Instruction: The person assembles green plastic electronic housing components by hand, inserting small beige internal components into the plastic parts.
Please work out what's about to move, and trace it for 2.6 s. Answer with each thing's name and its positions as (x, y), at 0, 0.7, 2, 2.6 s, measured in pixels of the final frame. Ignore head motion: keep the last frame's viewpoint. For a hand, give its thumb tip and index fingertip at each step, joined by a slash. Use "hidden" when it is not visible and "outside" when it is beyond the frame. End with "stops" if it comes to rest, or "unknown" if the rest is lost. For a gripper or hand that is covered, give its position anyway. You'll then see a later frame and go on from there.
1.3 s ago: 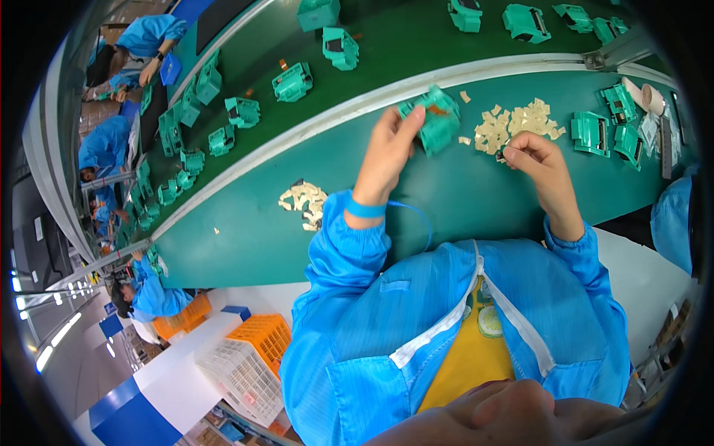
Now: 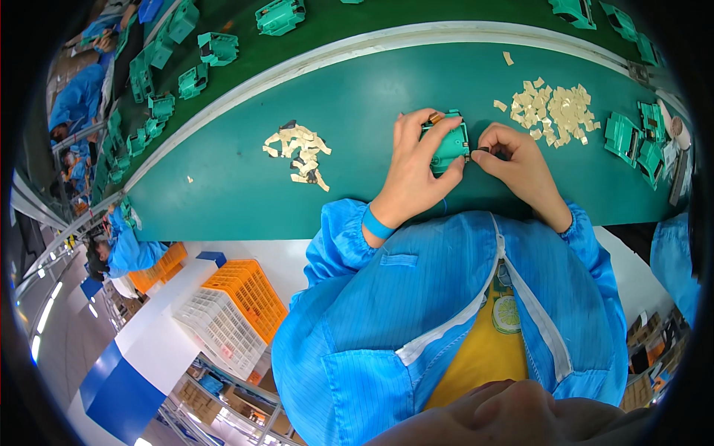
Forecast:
green plastic housing: (447, 140) (448, 141) (463, 150) (475, 135)
small black adhesive pad: (472, 157) (470, 154) (473, 172) (481, 155)
left hand: (454, 162)/(459, 122) (454, 160)/(457, 123) (464, 178)/(459, 135) (466, 163)/(471, 119)
right hand: (476, 156)/(483, 158) (475, 156)/(485, 155) (481, 170)/(486, 170) (490, 145)/(493, 126)

